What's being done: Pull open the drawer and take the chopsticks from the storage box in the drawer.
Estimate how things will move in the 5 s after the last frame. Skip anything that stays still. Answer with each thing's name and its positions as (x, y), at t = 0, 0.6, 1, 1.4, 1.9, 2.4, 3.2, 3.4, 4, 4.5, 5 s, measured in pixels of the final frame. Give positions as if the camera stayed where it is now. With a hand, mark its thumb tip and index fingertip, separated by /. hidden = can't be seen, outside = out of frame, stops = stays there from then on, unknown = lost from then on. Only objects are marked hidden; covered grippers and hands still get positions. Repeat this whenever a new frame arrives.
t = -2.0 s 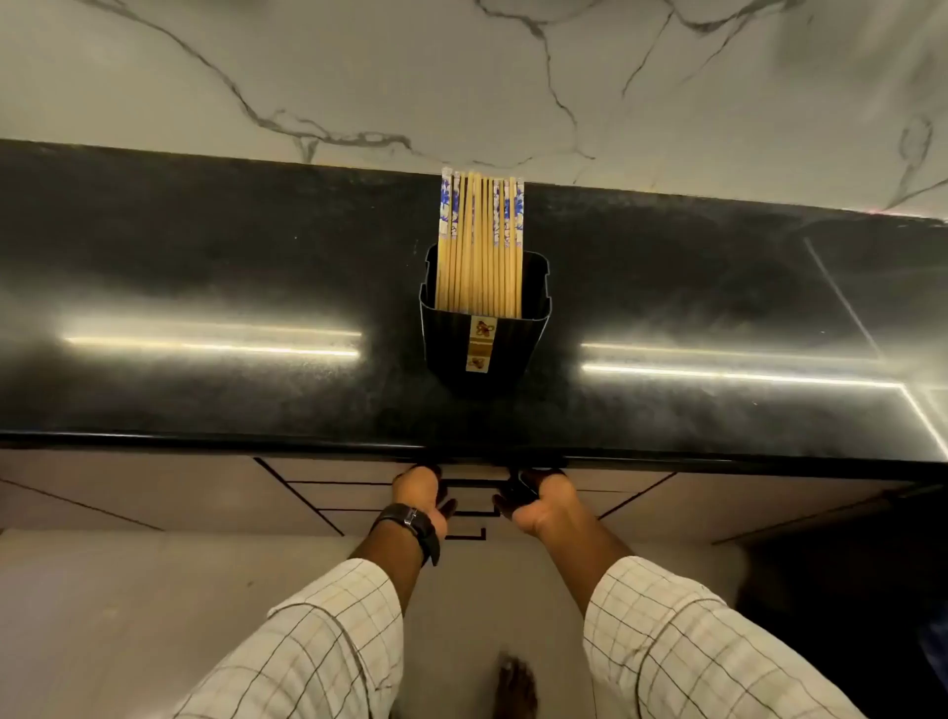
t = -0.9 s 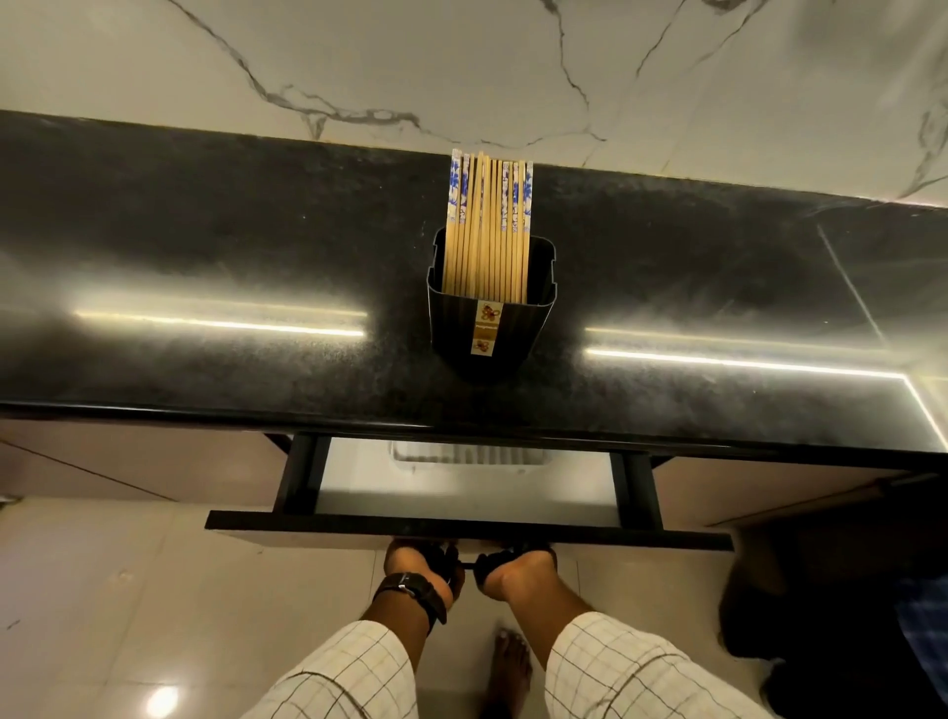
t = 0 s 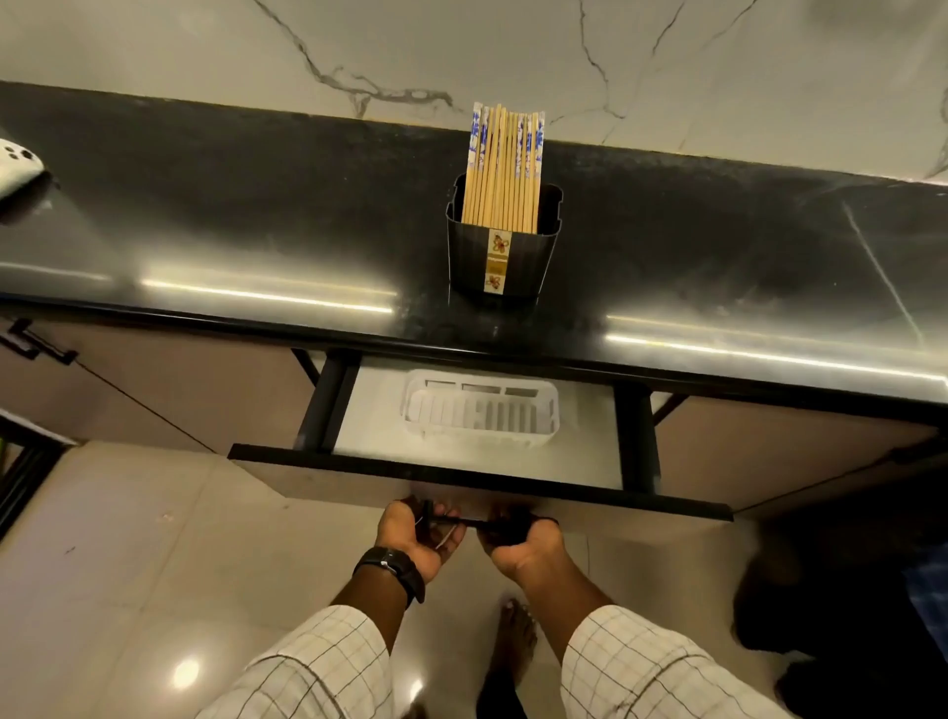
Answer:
kitchen drawer with black handle: (478, 448) (477, 459) (481, 428) stops
white slotted plastic tray: (480, 408) (478, 433) (478, 419) stops
bunch of blue-patterned wooden chopsticks: hidden hidden hidden hidden hidden (529, 171) (543, 131) (529, 67) (537, 145) (480, 185) (483, 208)
left hand: (427, 496)/(442, 498) (411, 522)/(428, 519) (483, 409)/(509, 422) (467, 289)/(485, 308) (438, 195)/(452, 204) (445, 119)/(454, 133) (488, 127)/(492, 123) (552, 87)/(557, 66) (561, 154)/(572, 177) (488, 151)/(512, 155) (480, 172)/(508, 168)
right hand: (524, 511)/(504, 493) (520, 540)/(501, 540) (500, 444)/(496, 453) (540, 306)/(521, 313) (558, 155)/(555, 159) (522, 150)/(540, 134) (536, 91)/(543, 88) (535, 10)/outside (599, 75)/(610, 84) (709, 102)/(726, 96) (522, 296)/(531, 288)

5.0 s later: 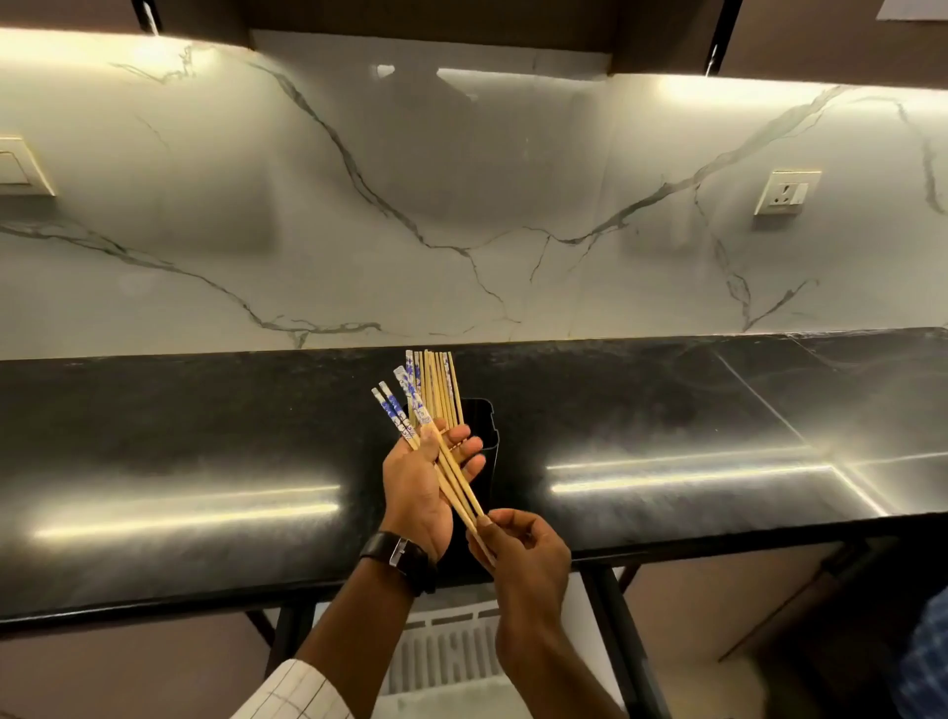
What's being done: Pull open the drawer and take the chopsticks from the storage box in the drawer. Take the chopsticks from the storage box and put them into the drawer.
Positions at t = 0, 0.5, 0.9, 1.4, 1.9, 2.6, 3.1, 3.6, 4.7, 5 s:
bunch of blue-patterned wooden chopsticks: (437, 463) (464, 533) (459, 578) (455, 624) (456, 646) (450, 627) (455, 637) stops
bunch of blue-patterned wooden chopsticks: hidden hidden hidden hidden hidden hidden hidden hidden (453, 394) (464, 367)
left hand: (428, 428)/(450, 420) (487, 497)/(497, 515) (484, 574)/(482, 595) (424, 622)/(425, 640) (403, 636)/(409, 627) (391, 623)/(401, 632) (376, 555)/(389, 578) (385, 385)/(408, 384) (385, 404)/(400, 400) (427, 391)/(429, 378)
right hand: (482, 527)/(489, 518) (494, 430)/(487, 417) (509, 514)/(507, 494) (529, 620)/(528, 606) (520, 633)/(506, 630) (499, 609)/(490, 627) (507, 525)/(495, 543) (459, 374)/(466, 358) (447, 364)/(454, 362) (466, 332)/(469, 320)

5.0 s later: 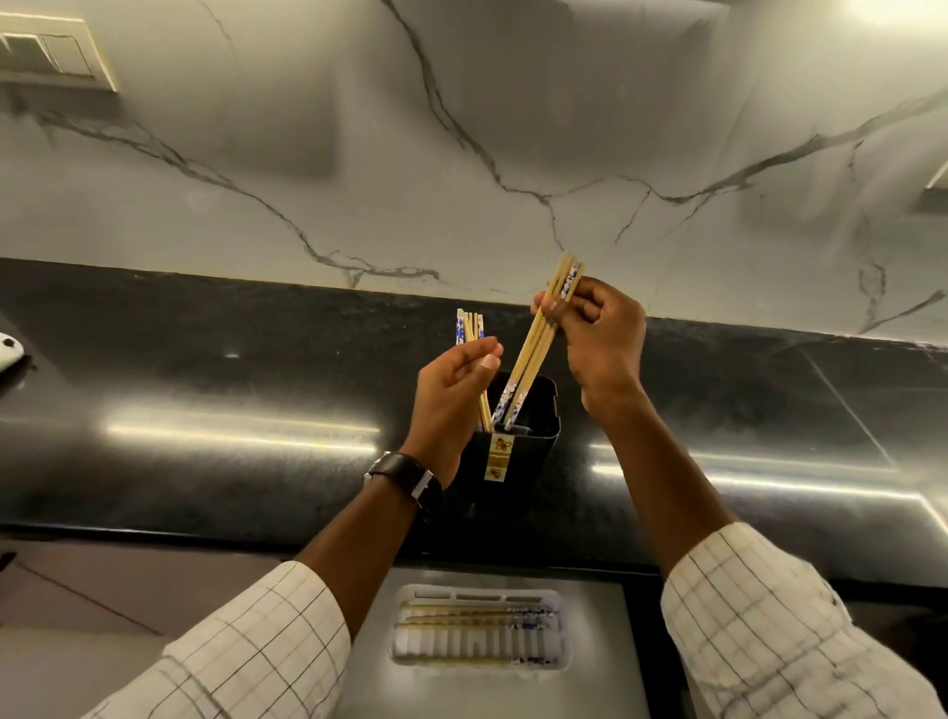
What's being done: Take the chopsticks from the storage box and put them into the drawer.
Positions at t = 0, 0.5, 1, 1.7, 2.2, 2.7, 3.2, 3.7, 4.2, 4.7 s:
bunch of blue-patterned wooden chopsticks: (538, 342) (531, 419) (528, 467) (477, 470) (454, 429) (494, 459) (506, 459) (490, 475) (472, 430) (490, 454)
left hand: (491, 364)/(493, 348) (540, 416)/(553, 423) (538, 465)/(548, 474) (470, 474)/(482, 482) (454, 406)/(471, 400) (506, 440)/(521, 434) (515, 454)/(527, 458) (496, 469)/(510, 469) (476, 419)/(491, 404) (489, 435)/(500, 421)
right hand: (547, 300)/(552, 286) (577, 358)/(581, 341) (590, 403)/(595, 380) (721, 316)/(728, 307) (513, 516)/(529, 511) (531, 392)/(549, 363) (555, 358)/(567, 359) (722, 268)/(719, 285) (553, 504)/(569, 504) (523, 534)/(519, 530)

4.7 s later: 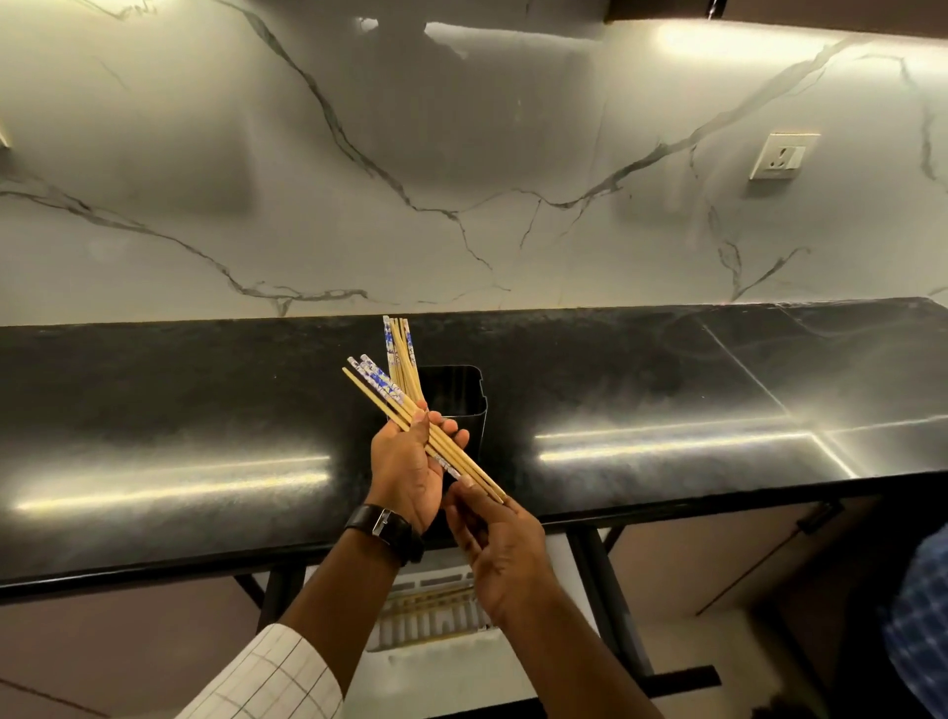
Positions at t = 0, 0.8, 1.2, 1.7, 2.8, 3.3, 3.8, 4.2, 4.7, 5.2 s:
bunch of blue-patterned wooden chopsticks: (424, 430) (485, 476) (463, 548) (432, 576) (457, 625) (456, 631) (447, 646) (438, 641) (439, 636) (440, 623)
left hand: (420, 414)/(430, 403) (490, 474)/(502, 483) (485, 513)/(496, 528) (461, 542)/(476, 553) (398, 645)/(405, 651) (387, 650)/(389, 645) (374, 651)/(374, 650) (384, 644)/(371, 640) (387, 638)/(387, 633) (389, 620)/(403, 626)
right hand: (458, 488)/(456, 489) (533, 443)/(533, 454) (502, 480)/(499, 471) (480, 460)/(469, 460) (510, 620)/(504, 617) (507, 625)/(503, 615) (493, 642)/(493, 641) (487, 638)/(489, 632) (486, 648)/(478, 653) (484, 627)/(465, 634)

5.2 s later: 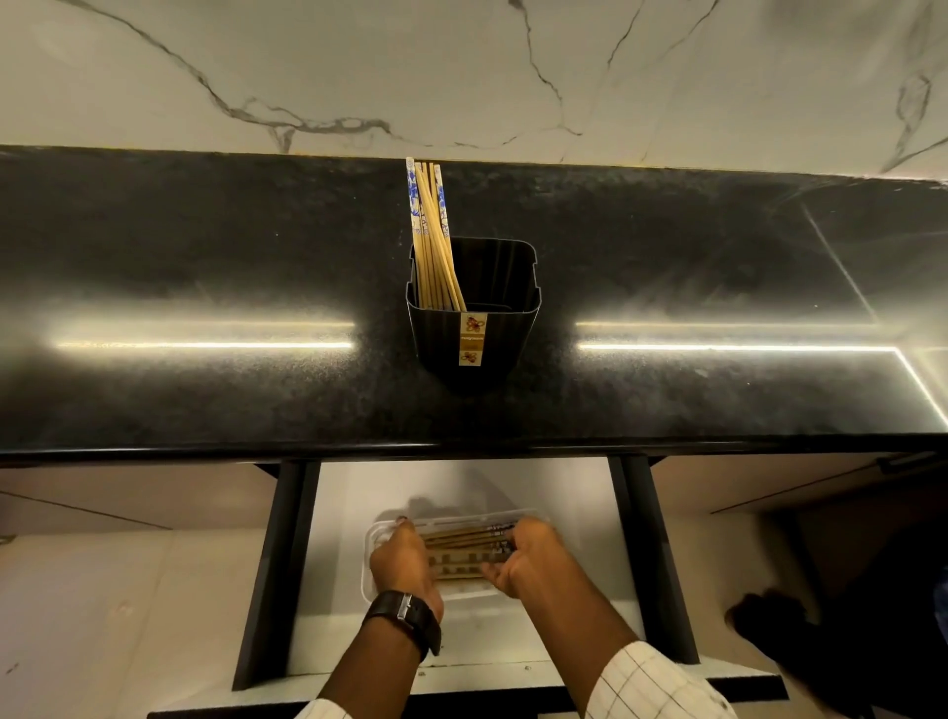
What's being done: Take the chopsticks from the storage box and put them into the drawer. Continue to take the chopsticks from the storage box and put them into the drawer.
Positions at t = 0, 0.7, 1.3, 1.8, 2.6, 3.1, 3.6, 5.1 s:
white slotted plastic tray: (455, 557) (474, 550) stops
bunch of blue-patterned wooden chopsticks: (461, 538) (465, 537) (467, 572) (467, 572) hidden hidden hidden hidden
bunch of blue-patterned wooden chopsticks: hidden hidden hidden hidden (448, 246) (470, 150) (515, 255) (383, 466)
left hand: (406, 522)/(421, 527) (395, 514)/(418, 522) (404, 489)/(425, 508) (376, 281)/(398, 321) (402, 265)/(406, 257) (427, 224)/(427, 202) (469, 338)/(485, 347) (403, 471)/(418, 462)
right hand: (507, 535)/(485, 539) (514, 546)/(506, 540) (515, 467)/(508, 473) (504, 230)/(499, 228) (433, 225)/(443, 215) (469, 89)/(471, 67) (646, 58)/(645, 60) (454, 534)/(449, 521)

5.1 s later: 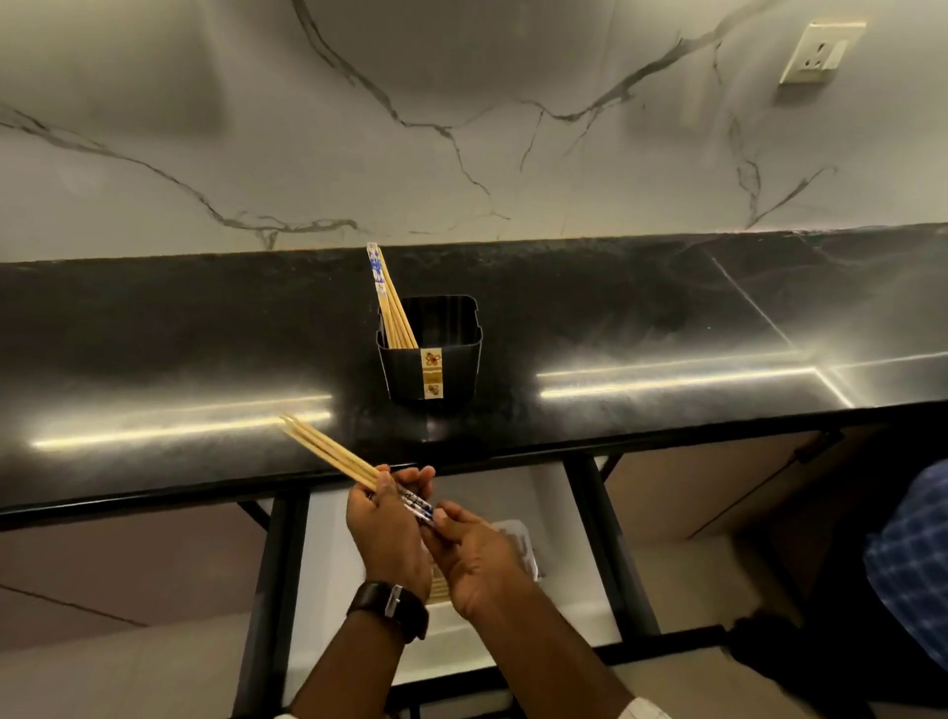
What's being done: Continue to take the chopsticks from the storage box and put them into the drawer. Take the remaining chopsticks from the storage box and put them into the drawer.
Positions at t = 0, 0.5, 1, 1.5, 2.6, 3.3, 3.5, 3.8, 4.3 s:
bunch of blue-patterned wooden chopsticks: (366, 473) (435, 566) (442, 575) (447, 563) hidden hidden hidden hidden hidden
left hand: (382, 476)/(395, 470) (397, 567)/(400, 563) (404, 576)/(401, 575) (403, 564)/(401, 566) (403, 557)/(410, 556) (397, 554)/(405, 555) (397, 552)/(405, 555) (392, 520)/(404, 527) (373, 368)/(387, 371)
right hand: (428, 522)/(423, 514) (490, 556)/(493, 558) (496, 553)/(488, 564) (488, 563)/(482, 558) (512, 517)/(523, 540) (522, 550)/(527, 561) (520, 534)/(532, 546) (529, 451)/(526, 470) (430, 298)/(429, 311)

